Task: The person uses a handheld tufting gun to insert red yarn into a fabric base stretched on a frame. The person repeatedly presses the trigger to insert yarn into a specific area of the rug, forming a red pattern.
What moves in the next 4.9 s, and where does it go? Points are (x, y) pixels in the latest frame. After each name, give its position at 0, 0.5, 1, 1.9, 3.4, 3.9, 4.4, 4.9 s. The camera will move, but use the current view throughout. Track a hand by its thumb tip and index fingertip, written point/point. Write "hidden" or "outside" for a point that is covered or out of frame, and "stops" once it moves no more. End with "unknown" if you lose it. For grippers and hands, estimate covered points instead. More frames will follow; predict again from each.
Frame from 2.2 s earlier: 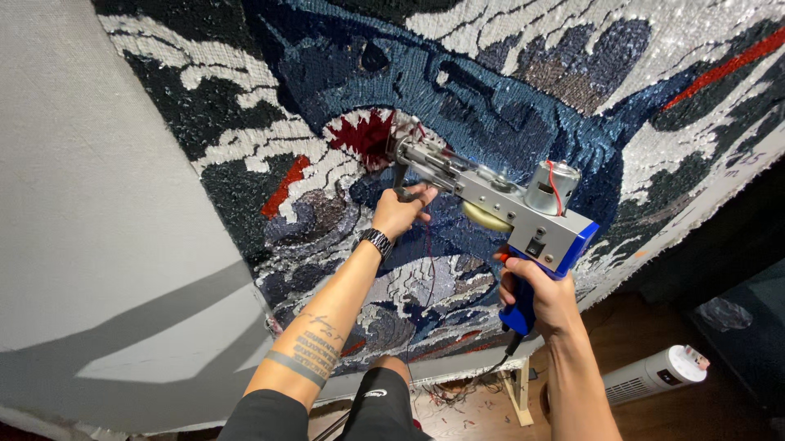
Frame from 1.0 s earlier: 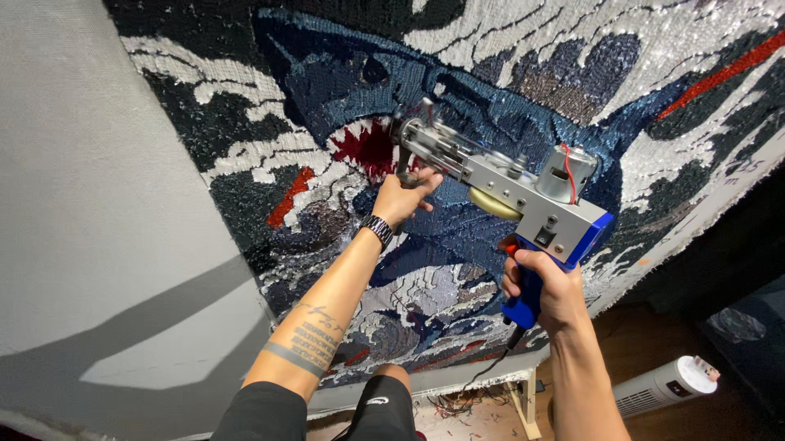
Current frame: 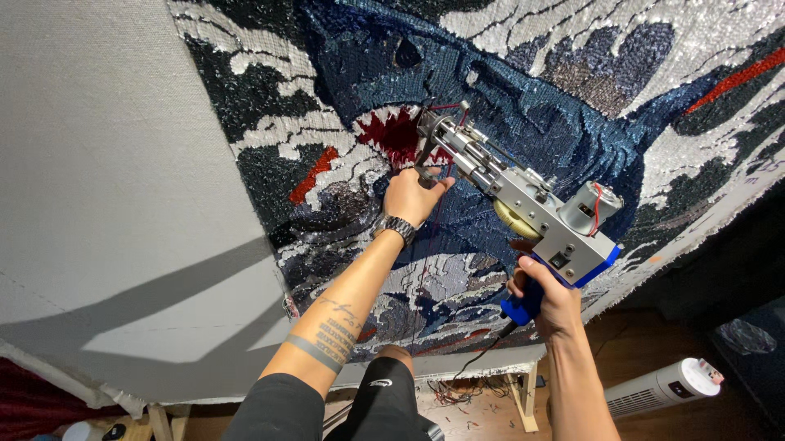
silver and blue tufting gun: (540, 223) (570, 245) (559, 256) (534, 245) (528, 220) (535, 225) (540, 231) (573, 255)
left hand: (451, 183)/(436, 177) (474, 195)/(473, 190) (464, 223)/(469, 223) (453, 221)/(451, 218) (446, 204)/(433, 193) (452, 200)/(442, 186) (454, 202)/(451, 201) (471, 202)/(471, 209)
right hand: (521, 262)/(525, 270) (556, 288)/(552, 284) (547, 301)/(548, 291) (521, 281)/(529, 287) (514, 262)/(508, 258) (519, 267)/(520, 273) (526, 277)/(531, 283) (570, 309)/(543, 293)

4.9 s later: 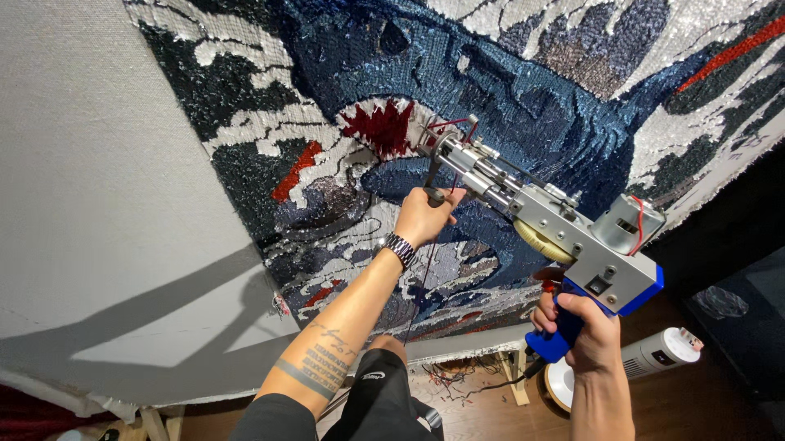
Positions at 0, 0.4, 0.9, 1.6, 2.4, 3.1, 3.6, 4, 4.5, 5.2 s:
silver and blue tufting gun: (565, 241) (546, 245) (531, 235) (491, 213) (509, 208) (518, 195) (529, 185) (535, 178) (558, 205) (559, 236)
left hand: (461, 192)/(461, 198) (447, 215)/(446, 222) (444, 219)/(440, 216) (424, 196)/(417, 195) (430, 192)/(419, 181) (438, 177)/(424, 166) (440, 167)/(428, 155) (436, 161)/(434, 146) (457, 175)/(463, 177) (464, 206)/(464, 206)
right hand: (564, 297)/(536, 281) (539, 295)/(546, 292) (520, 287)/(524, 286) (477, 258)/(471, 249) (495, 262)/(485, 250) (505, 252)/(495, 239) (516, 246)/(503, 230) (520, 237)/(509, 229) (554, 266)/(557, 254) (557, 296)/(552, 278)

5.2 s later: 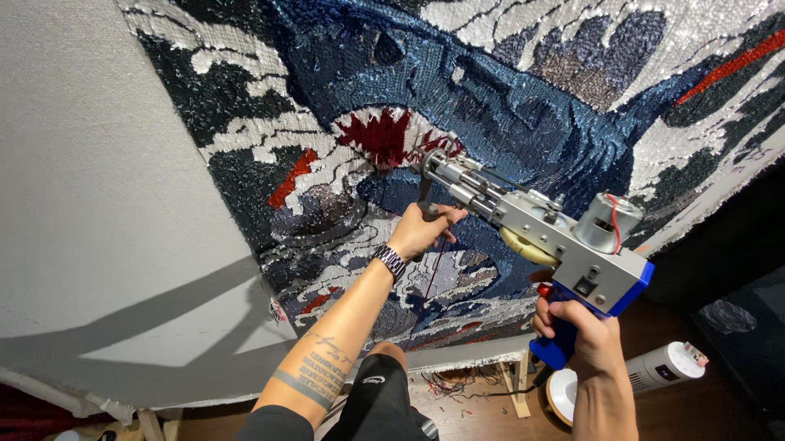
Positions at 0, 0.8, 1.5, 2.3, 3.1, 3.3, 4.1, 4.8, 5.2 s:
silver and blue tufting gun: (557, 246) (525, 225) (516, 215) (524, 200) (533, 185) (536, 184) (582, 227) (542, 241) (528, 227)
left hand: (462, 214)/(462, 215) (448, 205)/(440, 203) (442, 197)/(432, 191) (442, 189)/(437, 176) (445, 167)/(435, 160) (448, 168)/(437, 158) (473, 178)/(467, 181) (451, 214)/(447, 215) (440, 211)/(438, 209)
right hand: (554, 308)/(549, 288) (516, 281)/(520, 280) (512, 274)/(500, 258) (517, 258)/(509, 242) (528, 248)/(515, 228) (532, 249)/(527, 237) (582, 300)/(571, 266) (544, 303)/(545, 282) (523, 290)/(524, 277)

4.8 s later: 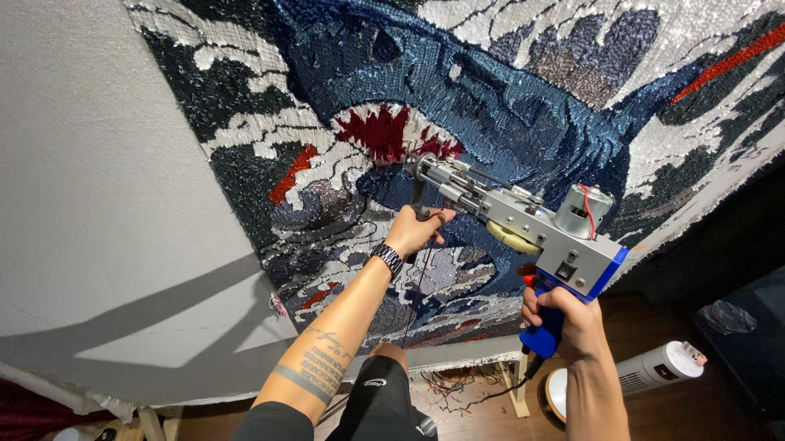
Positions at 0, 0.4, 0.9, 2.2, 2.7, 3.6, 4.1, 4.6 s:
silver and blue tufting gun: (541, 238) (527, 224) (506, 211) (527, 190) (554, 222) (544, 236) (539, 233) (507, 212)
left hand: (451, 211)/(447, 213) (440, 209)/(438, 207) (437, 193)/(426, 190) (441, 172)/(434, 164) (458, 186)/(461, 194) (451, 213)/(447, 216) (448, 212)/(447, 215) (431, 198)/(425, 191)
right hand: (542, 299)/(543, 278) (521, 286)/(522, 272) (502, 268)/(492, 248) (522, 250)/(515, 231) (558, 292)/(554, 254) (547, 301)/(531, 269) (541, 297)/(537, 265) (500, 276)/(489, 253)

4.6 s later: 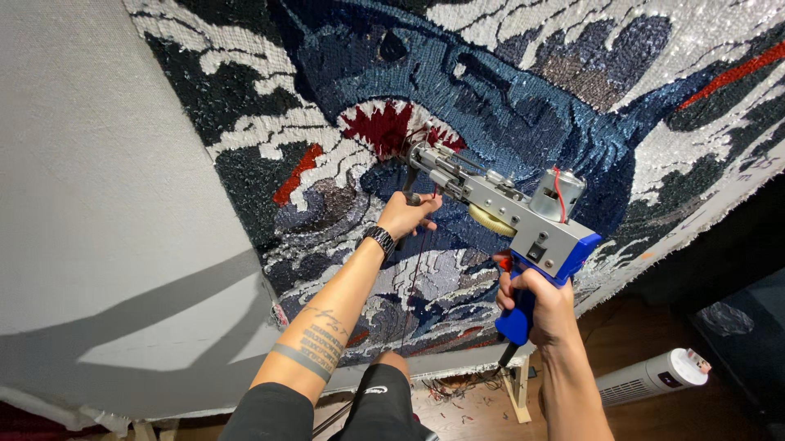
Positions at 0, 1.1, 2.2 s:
silver and blue tufting gun: (516, 218) (537, 201) (585, 240)
left hand: (439, 203)/(433, 196) (452, 179)/(444, 169) (479, 209)/(480, 210)
right hand: (510, 284)/(498, 260) (529, 264)/(522, 250) (591, 320)/(584, 281)

